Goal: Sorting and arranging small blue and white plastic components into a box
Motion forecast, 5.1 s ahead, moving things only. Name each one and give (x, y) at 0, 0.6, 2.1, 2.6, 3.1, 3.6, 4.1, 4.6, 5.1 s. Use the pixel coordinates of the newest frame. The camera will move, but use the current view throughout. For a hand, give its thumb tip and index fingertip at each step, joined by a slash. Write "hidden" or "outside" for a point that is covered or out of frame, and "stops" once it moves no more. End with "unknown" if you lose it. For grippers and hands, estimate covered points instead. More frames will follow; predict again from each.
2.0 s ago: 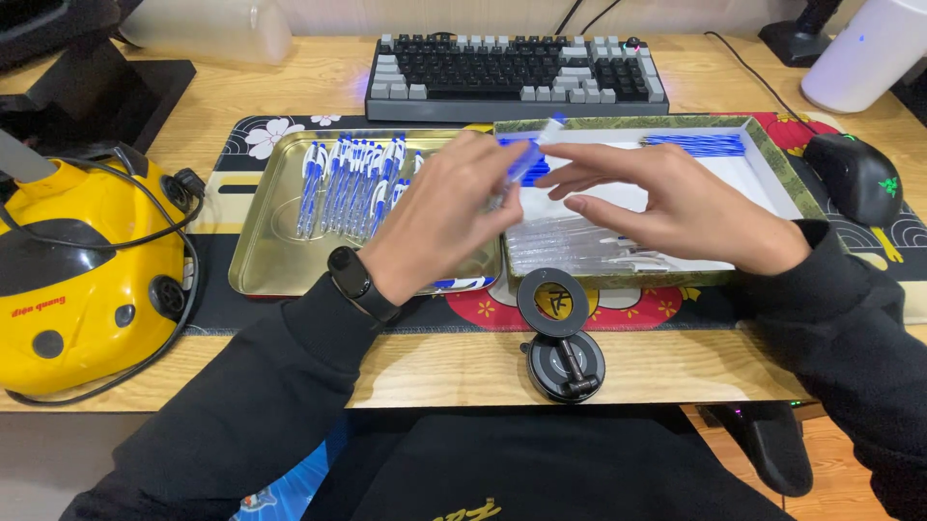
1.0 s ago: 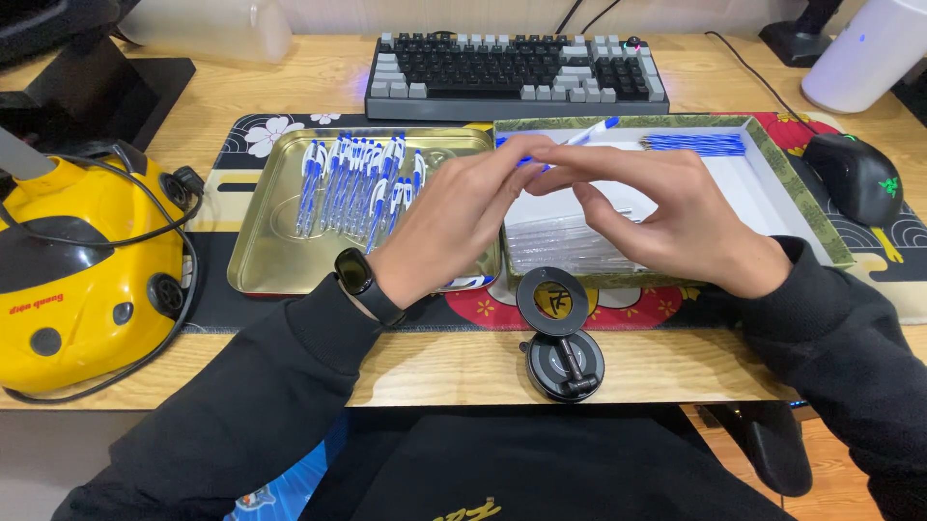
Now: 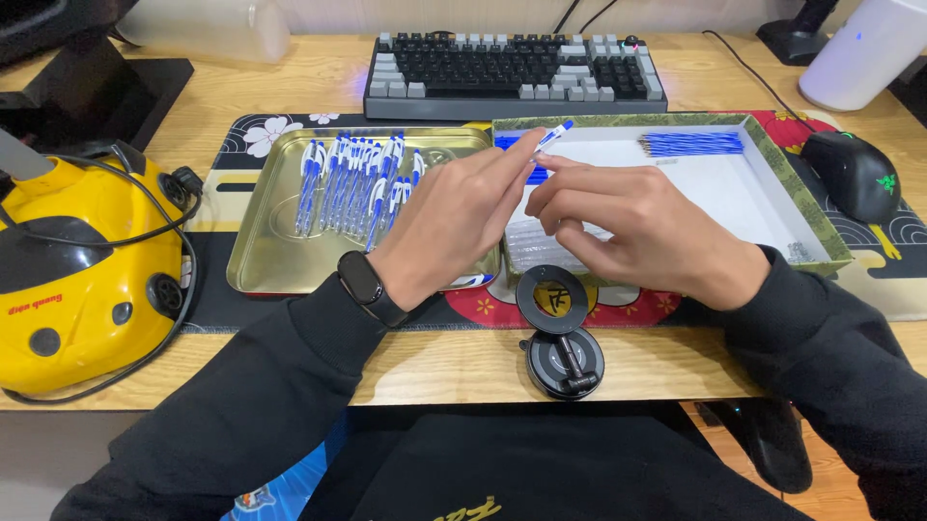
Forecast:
clear pen barrel with white clip: (536, 148) (553, 158) (535, 172) (532, 150) (520, 134) (513, 135) (510, 138) (511, 140) (529, 157)
blue plastic pen plunger: hidden hidden (600, 136) (586, 153) (537, 185) (519, 186) stops
left hand: (525, 179)/(542, 130) (540, 176)/(561, 146) (501, 191)/(561, 148) (526, 162)/(552, 125) (512, 151)/(538, 113) (511, 146)/(532, 114) (511, 148)/(527, 117) (510, 152)/(526, 124) (516, 170)/(538, 137)
right hand: (554, 208)/(555, 231) (643, 138)/(627, 177) (628, 127)/(610, 134) (600, 152)/(587, 151) (552, 168)/(549, 174) (537, 190)/(545, 179) (532, 188)/(547, 187) (531, 180)/(526, 180) (545, 181)/(541, 187)

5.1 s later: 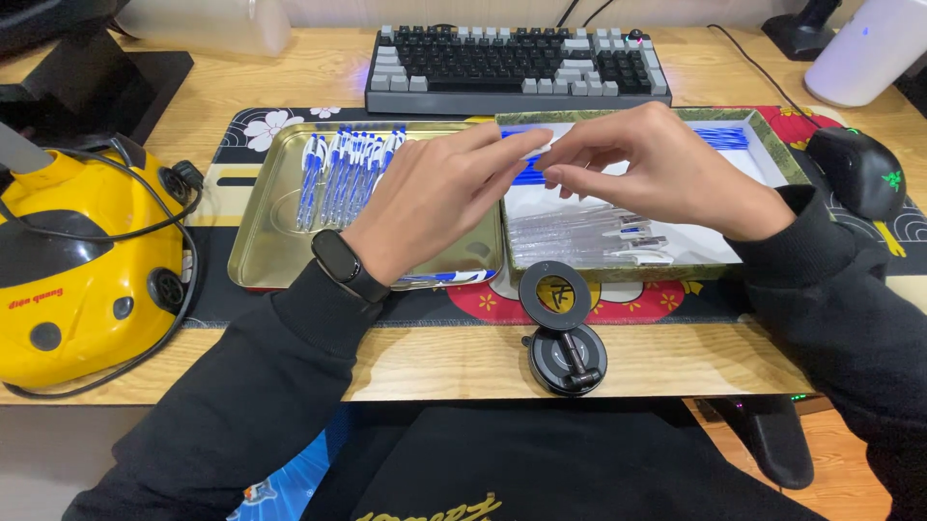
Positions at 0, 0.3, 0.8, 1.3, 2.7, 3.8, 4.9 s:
clear pen barrel with white clip: (533, 152) (535, 155) (480, 133) (519, 144) (493, 140) hidden hidden
blue ink refill: hidden hidden hidden (587, 127) (705, 140) (696, 147) (697, 153)
left hand: (520, 165)/(543, 132) (523, 164)/(549, 130) (510, 145)/(543, 153) (475, 160)/(565, 125) (466, 156)/(538, 123) (472, 157)/(533, 127) (473, 169)/(537, 136)
right hand: (549, 176)/(545, 183) (549, 165)/(547, 177) (541, 190)/(539, 184) (600, 126)/(596, 137) (727, 145)/(723, 138) (677, 158)/(675, 155) (777, 233)/(773, 240)

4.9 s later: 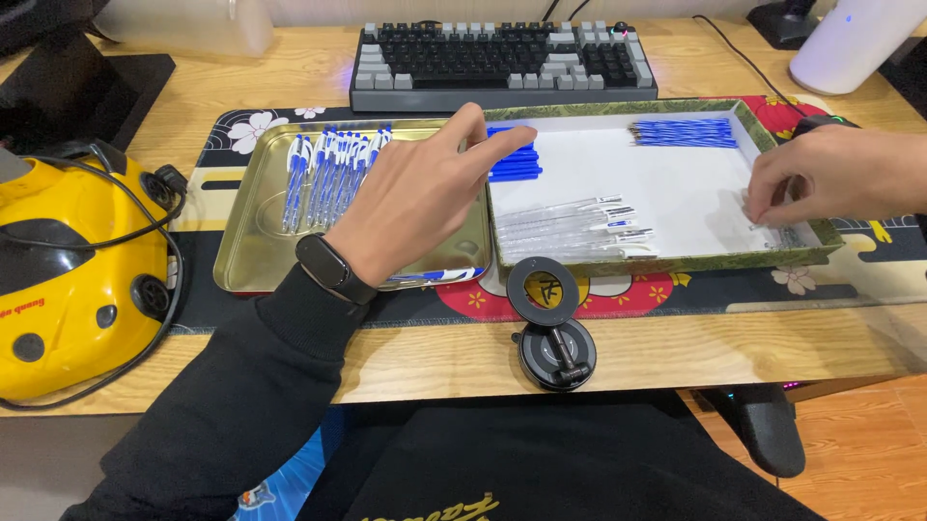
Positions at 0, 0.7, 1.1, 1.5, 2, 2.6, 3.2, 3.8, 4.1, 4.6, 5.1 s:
clear pen barrel with white clip: hidden hidden hidden (534, 186) (519, 180) (533, 170) (534, 168) (530, 164) (526, 162) (526, 180) (567, 168)
small metal spring: hidden hidden hidden hidden (571, 187) (757, 190) (765, 238) (684, 193) (650, 173) (621, 155) (588, 135)
left hand: (459, 165)/(521, 130) (465, 169)/(521, 137) (473, 192)/(543, 156) (486, 175)/(551, 155) (503, 170)/(536, 169) (516, 176)/(529, 157) (519, 177)/(527, 158) (513, 172)/(525, 150) (513, 171)/(522, 148) (529, 194)/(536, 161) (529, 185)/(535, 127)
right hand: (765, 221)/(762, 228) (762, 225)/(795, 244) (569, 194)/(555, 185) (549, 204)/(533, 190) (584, 198)/(575, 194) (771, 184)/(752, 189) (796, 223)/(770, 239) (695, 171)/(678, 182) (642, 163)/(635, 174) (556, 205)/(556, 185) (618, 152)/(612, 155)

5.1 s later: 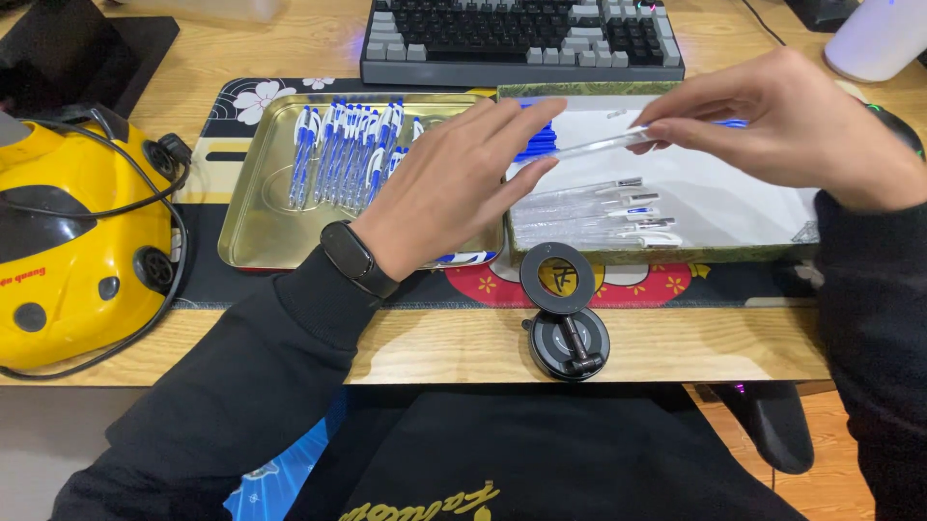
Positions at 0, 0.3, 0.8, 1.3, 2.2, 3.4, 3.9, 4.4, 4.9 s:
clear pen barrel with white clip: (591, 148) (589, 186) (585, 193) (572, 196) hidden hidden hidden hidden hidden
left hand: (551, 164)/(560, 102) (552, 197)/(554, 190) (553, 212)/(546, 213) (548, 206)/(545, 203) (547, 203)/(517, 219) stops
right hand: (647, 132)/(639, 135) (653, 170)/(629, 168) (637, 197)/(615, 194) (603, 207)/(569, 197) (581, 212)/(545, 203) stops

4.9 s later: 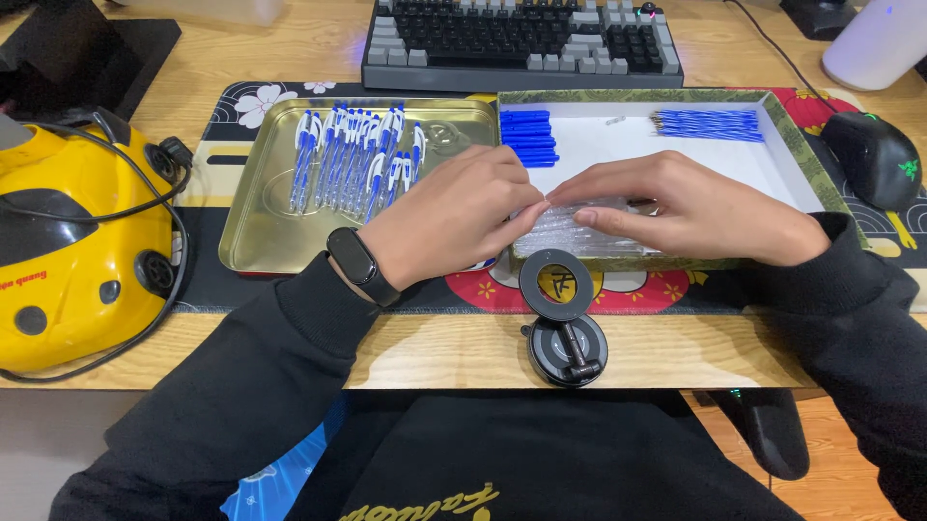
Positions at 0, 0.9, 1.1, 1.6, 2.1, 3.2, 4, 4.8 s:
clear pen barrel with white clip: hidden hidden hidden hidden hidden (531, 153) (542, 141) (565, 133)
left hand: (545, 211)/(519, 224) (469, 137)/(457, 156) (460, 163)/(432, 176) (429, 150)/(417, 130) (406, 163)/(409, 164) (525, 166)/(542, 141) (533, 163)/(551, 129) (546, 154)/(567, 120)
right hand: (579, 223)/(541, 208) (575, 219)/(535, 206) (574, 218)/(534, 205) (577, 219)/(536, 205) (575, 216)/(537, 205) (580, 199)/(541, 204) (554, 203)/(562, 225) (635, 80)/(626, 175)

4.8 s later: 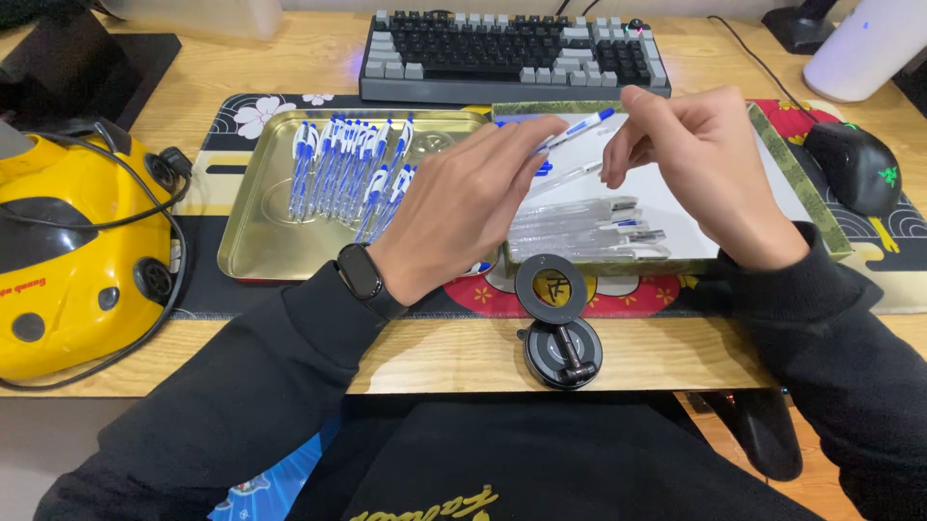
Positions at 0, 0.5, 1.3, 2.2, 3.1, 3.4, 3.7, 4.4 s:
clear pen barrel with white clip: (556, 140) (556, 151) (563, 157) (568, 157) (560, 165) (555, 154) (558, 156) (556, 162)
blue plastic pen plunger: hidden hidden (599, 144) (604, 140) (590, 154) (641, 113) (632, 113) (613, 129)
left hand: (538, 160)/(558, 128) (536, 163)/(567, 133) (518, 182)/(583, 135) (551, 169)/(582, 132) (552, 175)/(581, 140) (539, 167)/(564, 138) (541, 169)/(571, 136) (541, 167)/(571, 147)
right hand: (622, 90)/(615, 181) (610, 110)/(624, 169) (599, 126)/(619, 182) (614, 117)/(623, 171) (597, 145)/(594, 164) (638, 115)/(632, 111) (631, 116)/(626, 112) (615, 135)/(605, 133)

